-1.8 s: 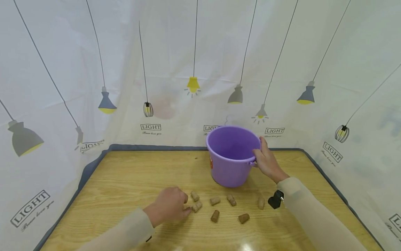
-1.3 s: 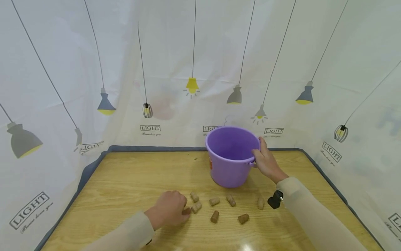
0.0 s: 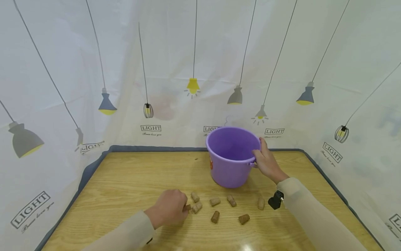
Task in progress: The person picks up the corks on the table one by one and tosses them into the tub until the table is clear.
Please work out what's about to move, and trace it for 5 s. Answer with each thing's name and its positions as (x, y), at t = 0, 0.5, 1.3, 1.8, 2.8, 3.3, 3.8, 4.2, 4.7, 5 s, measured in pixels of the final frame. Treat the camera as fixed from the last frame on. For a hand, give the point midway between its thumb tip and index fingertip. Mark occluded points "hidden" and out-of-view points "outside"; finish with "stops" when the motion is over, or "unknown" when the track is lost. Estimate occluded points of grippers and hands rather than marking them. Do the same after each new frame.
dark brown cork: (187, 208) (189, 203) (194, 190) (200, 181) (207, 166) (212, 160) (218, 154) (221, 150) (226, 148) (229, 147)
left hand: (186, 205) (187, 201) (195, 191) (199, 182) (206, 168) (213, 161) (217, 157) (219, 153) (223, 150) (226, 150)

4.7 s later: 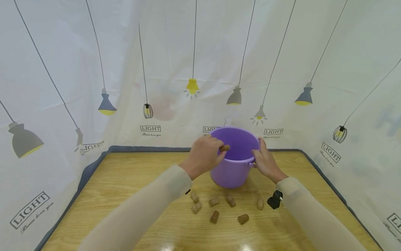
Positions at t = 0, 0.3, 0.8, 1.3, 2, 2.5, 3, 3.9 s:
left hand: (223, 150) (225, 150) (228, 150) (228, 149) (223, 150) (216, 153) (210, 157) (203, 164)

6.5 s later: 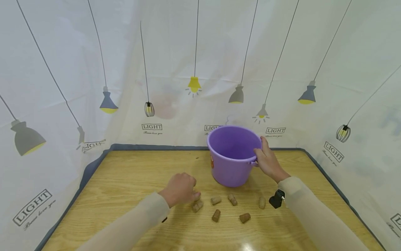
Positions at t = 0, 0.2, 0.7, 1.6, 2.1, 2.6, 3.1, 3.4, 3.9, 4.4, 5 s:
light tan cork: hidden hidden (195, 194) (197, 193) (199, 182) (202, 177) (206, 169) (208, 164) (212, 159) (218, 153) (224, 150)
left hand: (196, 190) (195, 191) (194, 192) (196, 191) (202, 182) (205, 178) (208, 170) (209, 167) (213, 159) (217, 154) (222, 151)

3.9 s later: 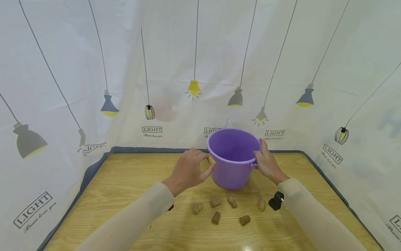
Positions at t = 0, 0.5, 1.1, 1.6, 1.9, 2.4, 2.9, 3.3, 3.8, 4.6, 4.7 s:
light tan cork: (211, 160) (217, 154) (223, 151) (226, 150) (227, 151) hidden hidden hidden hidden hidden hidden
left hand: (212, 161) (216, 156) (222, 153) (225, 152) (226, 153) (227, 151) (225, 153) (222, 154) (218, 155) (213, 161) (213, 162)

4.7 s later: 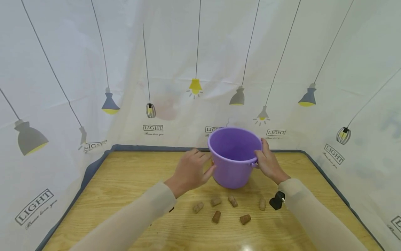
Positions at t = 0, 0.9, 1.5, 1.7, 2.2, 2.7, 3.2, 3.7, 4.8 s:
left hand: (214, 162) (207, 169) (205, 173) (202, 176) (199, 188) (199, 195) (198, 199) (197, 200) (197, 203)

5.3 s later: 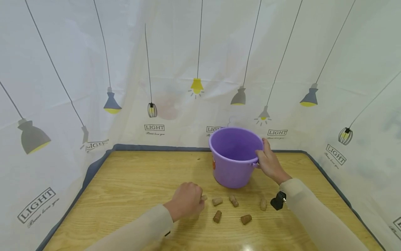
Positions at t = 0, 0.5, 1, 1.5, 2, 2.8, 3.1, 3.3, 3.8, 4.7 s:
light tan cork: (204, 198) (204, 192) (207, 185) (210, 178) (212, 172) (216, 163) (217, 160) (218, 158) (222, 155) (228, 150)
left hand: (200, 197) (202, 192) (206, 185) (209, 178) (212, 173) (215, 164) (216, 162) (217, 160) (220, 157) (227, 151)

